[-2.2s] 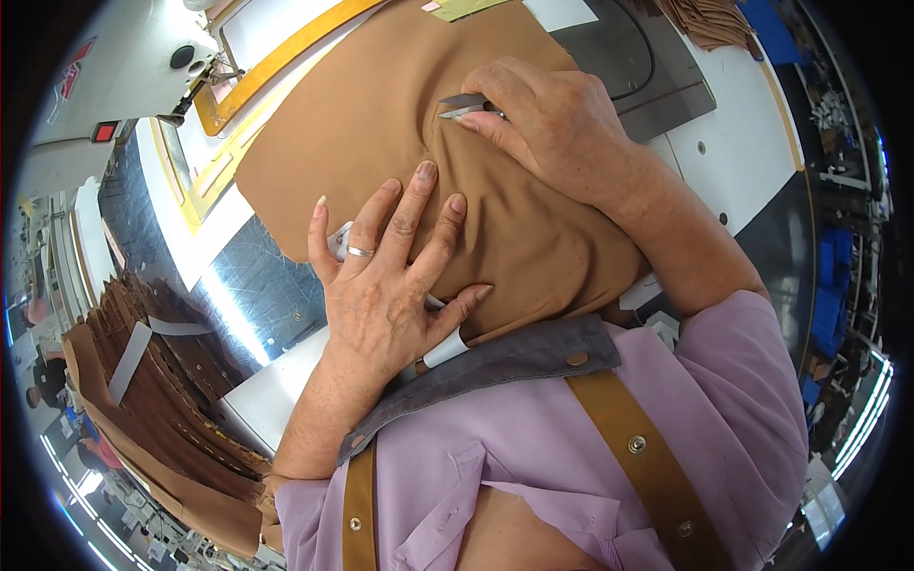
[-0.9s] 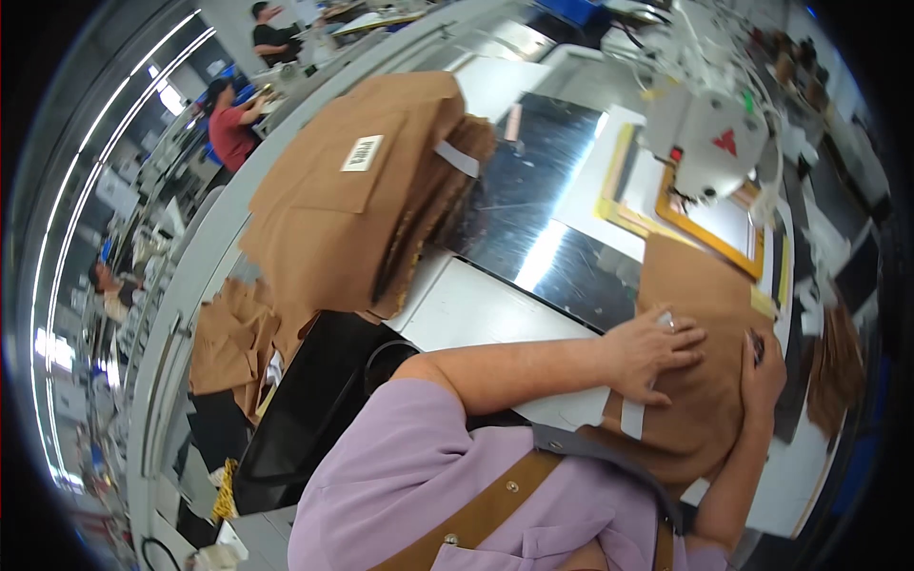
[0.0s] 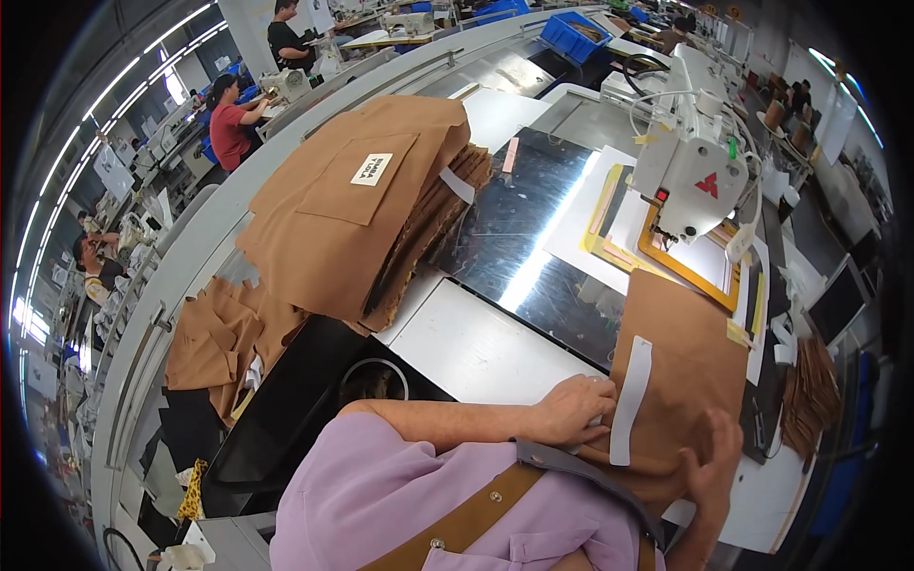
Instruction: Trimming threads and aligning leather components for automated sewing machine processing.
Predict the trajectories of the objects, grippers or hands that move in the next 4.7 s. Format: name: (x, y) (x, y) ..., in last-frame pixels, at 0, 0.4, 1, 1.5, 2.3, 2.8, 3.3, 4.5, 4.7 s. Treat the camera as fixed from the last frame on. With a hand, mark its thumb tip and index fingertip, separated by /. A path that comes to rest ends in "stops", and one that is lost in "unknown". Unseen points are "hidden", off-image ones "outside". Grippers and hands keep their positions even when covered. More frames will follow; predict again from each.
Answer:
large brown fabric panel: (678, 385) (687, 372) (712, 394) (690, 401) (690, 421) (669, 404) (667, 360) (649, 421) (659, 441)
brown pocket piece with white label: hidden hidden (689, 348) (700, 362) (694, 381) hidden hidden (654, 373) (663, 389)
white backing strip: (630, 400) (690, 368) hidden hidden hidden hidden hidden hidden hidden
left hand: (604, 440)/(609, 409) (670, 361)/(664, 370) (655, 429)/(696, 378) (661, 371)/(697, 355) (670, 395)/(693, 388) (652, 259)/(646, 264) (571, 175)/(570, 181) (679, 345)/(687, 341) (689, 372)/(695, 351)
right hand: (679, 450)/(711, 411) (621, 465)/(679, 399) (741, 397)/(724, 372) (695, 470)/(682, 406) (662, 420)/(674, 396) (681, 437)/(685, 425) (694, 443)/(698, 432) (740, 396)/(744, 391) (706, 378)/(717, 361)

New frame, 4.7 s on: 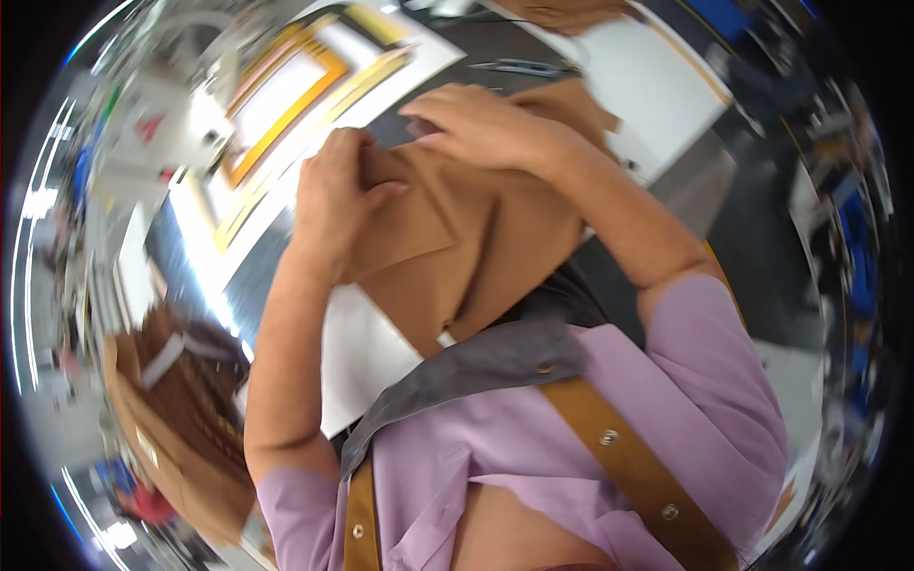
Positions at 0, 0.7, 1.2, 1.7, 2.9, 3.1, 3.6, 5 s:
large brown fabric panel: (478, 236) (479, 248) (475, 250) (475, 259) (494, 180) (464, 197) (355, 281) (311, 559)
brown pocket piece with white label: (400, 221) (393, 286) (388, 285) (377, 287) (297, 250) (292, 258) stops
left hand: (398, 169)/(372, 153) (367, 220)/(358, 225) (353, 242)/(343, 247) (365, 247)/(361, 281) (352, 263)/(325, 251) (373, 344)/(348, 218) (239, 360)/(249, 326) (256, 562)/(246, 569)
right hand: (424, 139)/(410, 113) (317, 207)/(359, 206) (346, 197)/(375, 163) (331, 232)/(390, 214) outside/(500, 1) (319, 89)/(333, 107) (379, 257)/(356, 207) (447, 194)/(445, 183)

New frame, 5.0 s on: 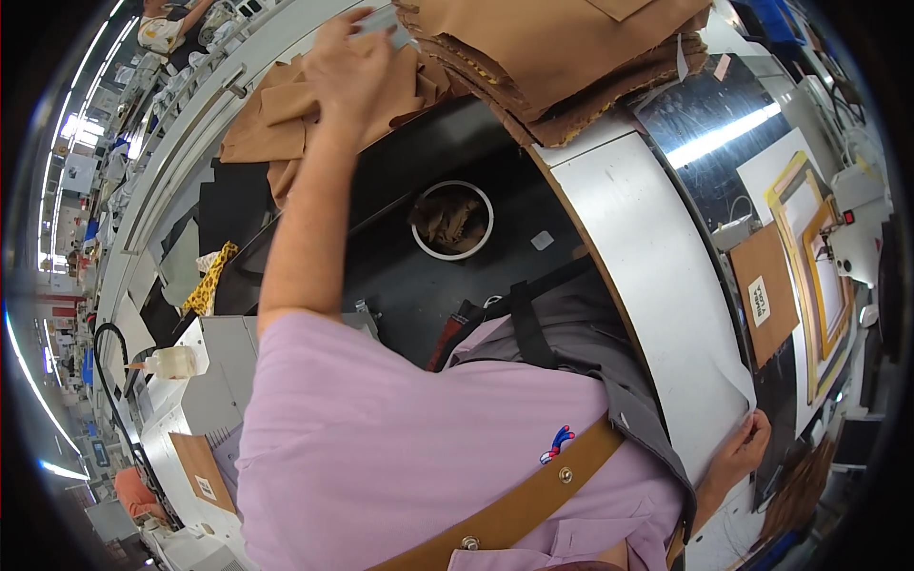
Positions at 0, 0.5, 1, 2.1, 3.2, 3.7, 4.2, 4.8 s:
white backing strip: (740, 388) (759, 384) (757, 387) (788, 375) (805, 313) stops
left hand: (383, 30)/(371, 10) (781, 384)/(776, 350) (756, 395)/(745, 388) (778, 390)/(805, 379) (778, 277)/(799, 271) (771, 307)/(794, 254) (771, 311)/(792, 254) (775, 312)/(794, 262)
right hand: (753, 418)/(756, 415) (758, 406)/(765, 405) (776, 414)/(788, 405) (790, 387)/(786, 387) (788, 356)/(810, 347) (783, 353)/(808, 346) (785, 352)/(808, 350) (783, 342)/(806, 343)

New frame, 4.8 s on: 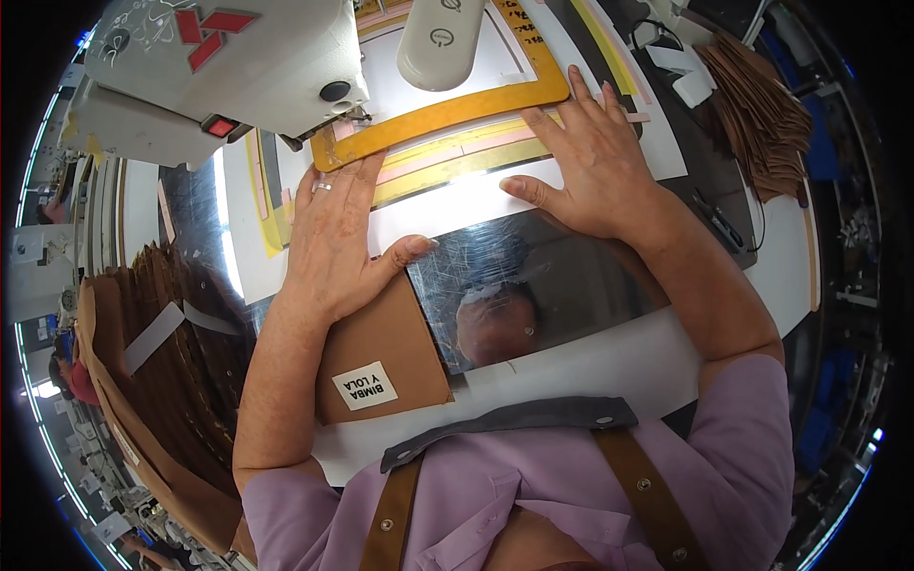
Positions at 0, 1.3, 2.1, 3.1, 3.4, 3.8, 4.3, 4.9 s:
brown pocket piece with white label: (381, 350) (378, 355) (450, 367) (441, 345) (439, 356) (453, 369) (456, 365) (458, 359)
left hand: (436, 244)/(375, 150) (358, 323)/(293, 275) (436, 273)/(427, 269) (413, 259)/(406, 257) (409, 259)/(402, 256) (428, 271)/(429, 266) (423, 267)/(424, 263) (421, 259)/(418, 255)
right hand: (503, 193)/(528, 106) (538, 165)/(550, 131) (510, 297)/(503, 291) (599, 210)/(580, 206) (720, 181)/(697, 167) (531, 332)/(542, 304) (591, 301)/(594, 299) (663, 270)/(661, 273)

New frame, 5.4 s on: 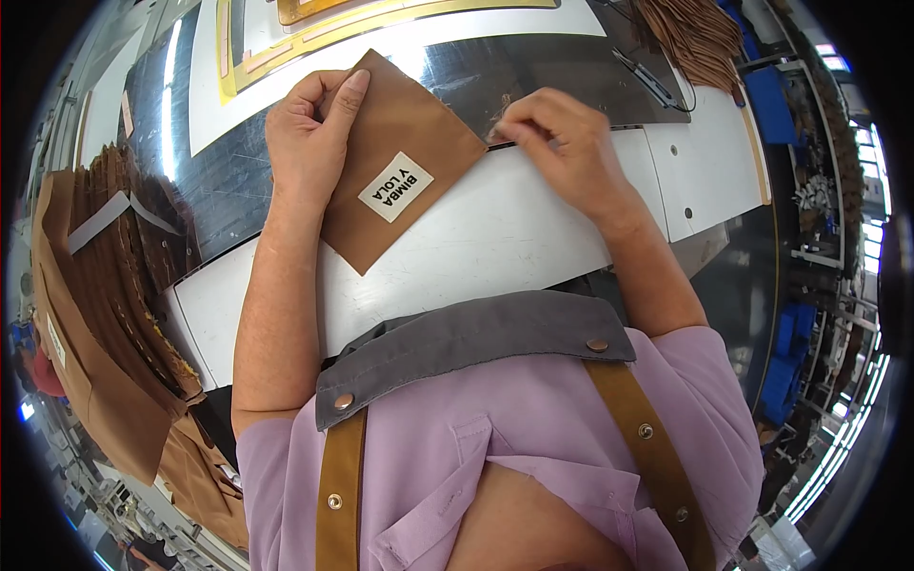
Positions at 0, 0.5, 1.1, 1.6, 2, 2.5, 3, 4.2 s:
brown pocket piece with white label: (391, 160) (389, 162) (387, 161) (390, 160) (390, 164) (390, 167) (393, 168) (408, 138)
left hand: (362, 77)/(358, 85) (365, 79)/(364, 87) (370, 78)/(368, 87) (372, 81)/(371, 86) (381, 82)/(377, 90) (390, 83)/(386, 97) (397, 87)/(393, 98) (312, 116)/(315, 122)
right hand: (508, 128)/(512, 126) (455, 119)/(451, 89) (517, 69)/(519, 70) (465, 105)/(460, 111) (453, 99)/(453, 98) (469, 76)/(463, 77) (498, 68)/(500, 74) (464, 44)/(467, 58)

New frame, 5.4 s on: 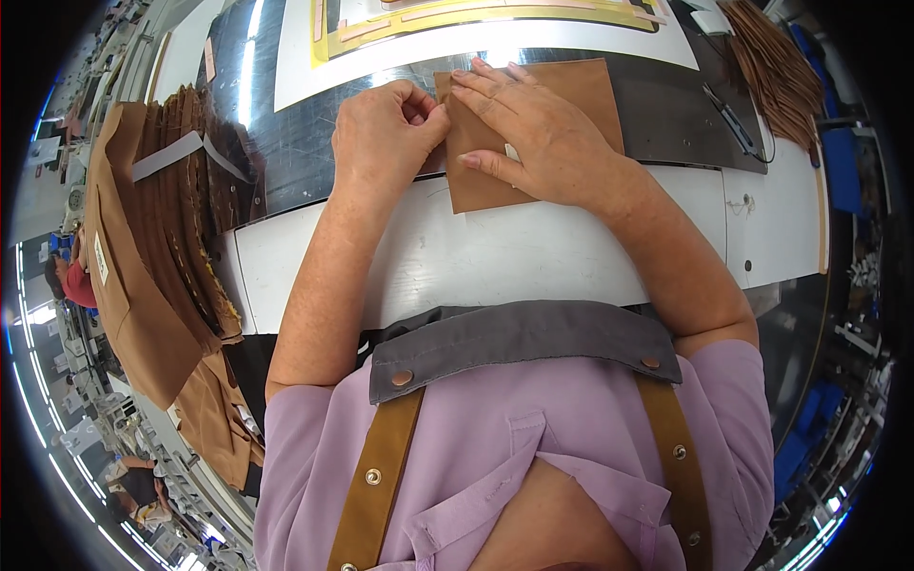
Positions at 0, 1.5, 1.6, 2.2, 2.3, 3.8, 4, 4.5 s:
brown pocket piece with white label: (531, 136) (568, 139) stops
left hand: (441, 114)/(426, 118) (492, 105)/(484, 112) (487, 106)/(480, 114) (483, 87)/(478, 90) (475, 83)/(470, 88) (476, 135)/(453, 120) (506, 157)/(479, 151) (503, 188)/(473, 163)
right hand: (467, 161)/(460, 89) (501, 90)/(506, 86) (503, 93)/(506, 89) (498, 99)/(501, 90) (498, 99)/(501, 90) (504, 82)/(504, 81) (500, 84)/(500, 80) (504, 75)/(507, 74)

